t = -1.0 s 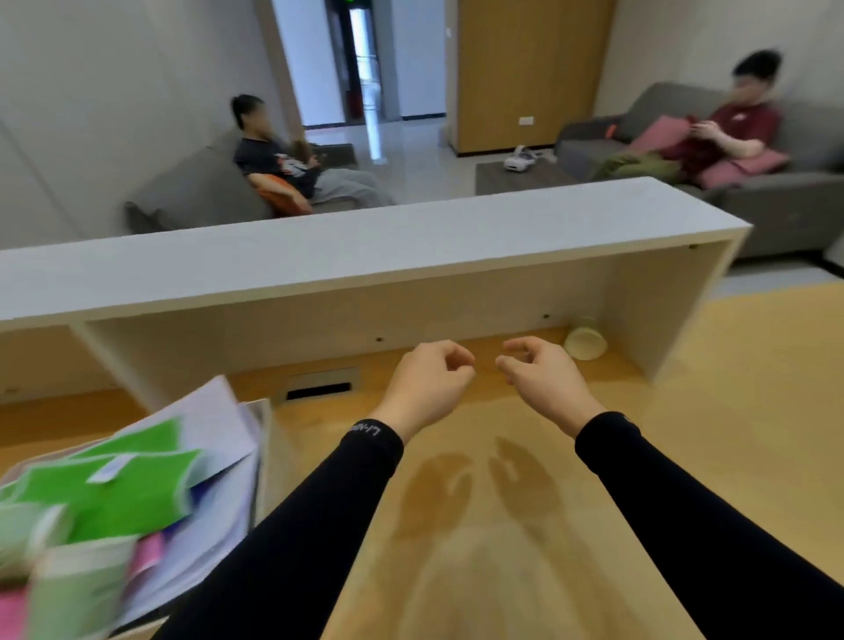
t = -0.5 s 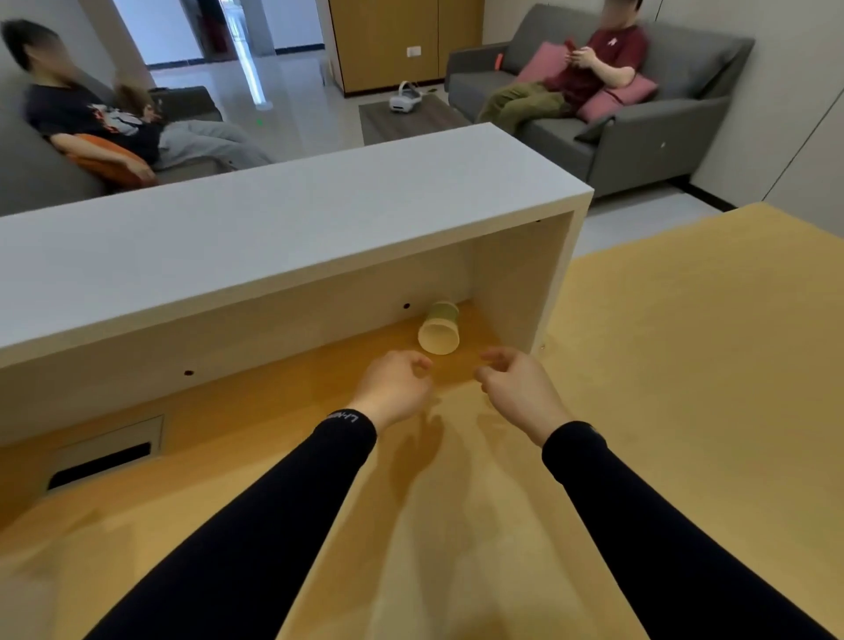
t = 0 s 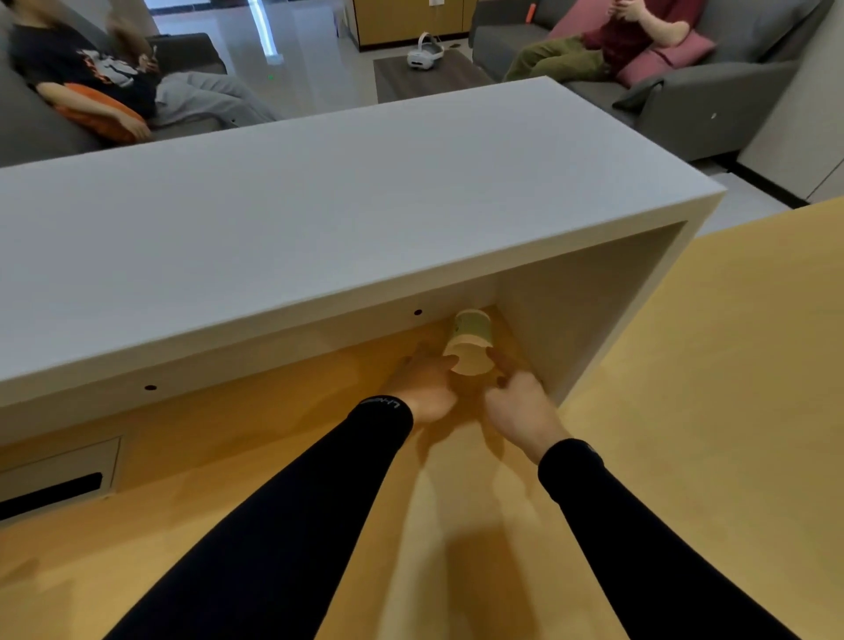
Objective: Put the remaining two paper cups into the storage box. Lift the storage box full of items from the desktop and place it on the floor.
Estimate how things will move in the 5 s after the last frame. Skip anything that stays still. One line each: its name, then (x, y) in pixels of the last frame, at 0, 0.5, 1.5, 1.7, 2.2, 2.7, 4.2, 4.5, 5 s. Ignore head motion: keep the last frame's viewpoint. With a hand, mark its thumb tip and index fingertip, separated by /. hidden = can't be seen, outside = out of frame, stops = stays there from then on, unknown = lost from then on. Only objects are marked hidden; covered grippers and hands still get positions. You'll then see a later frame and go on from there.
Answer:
green and white paper cup: (470, 343) (410, 380) hidden outside outside outside hidden hidden hidden
left hand: (447, 387)/(456, 348) (409, 407)/(377, 357) unknown
right hand: (486, 392)/(485, 349) (469, 364)/(456, 346) unknown

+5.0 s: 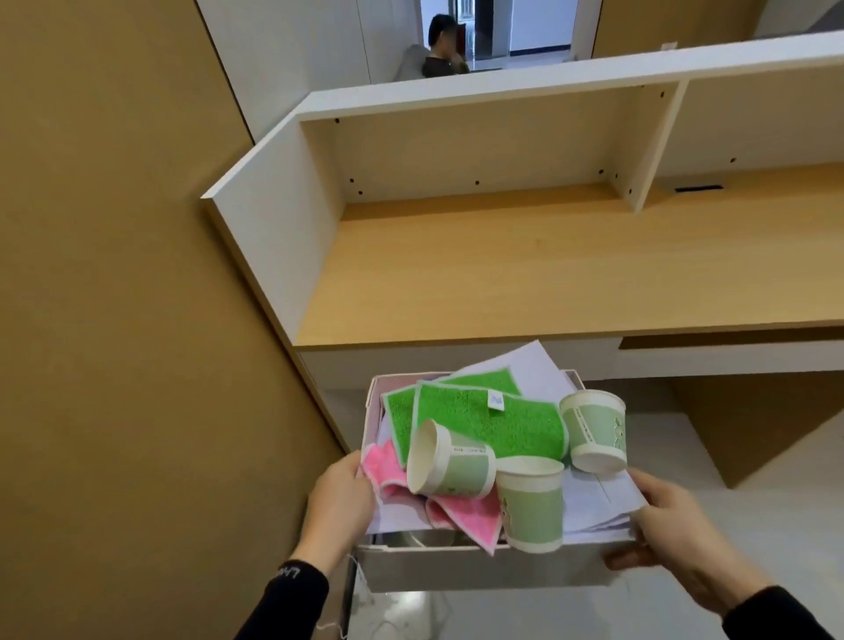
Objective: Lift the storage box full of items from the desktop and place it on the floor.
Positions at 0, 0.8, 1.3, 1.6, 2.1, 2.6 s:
green and white paper cup: (595, 430) (507, 470) (485, 488) (478, 491) (469, 472) (466, 452)
white storage box full of items: (491, 475) (451, 484) (442, 499) (439, 499) (434, 485) (434, 467)
left hand: (371, 462)/(393, 465) (378, 493)/(390, 477) (392, 507)/(403, 498) (393, 506)/(404, 498) (391, 484)/(393, 483) (389, 470)/(389, 461)
right hand: (634, 523)/(583, 487) (524, 528)/(502, 495) (496, 529)/(479, 505) (488, 528)/(474, 506) (476, 506)/(466, 485) (473, 483)/(469, 469)

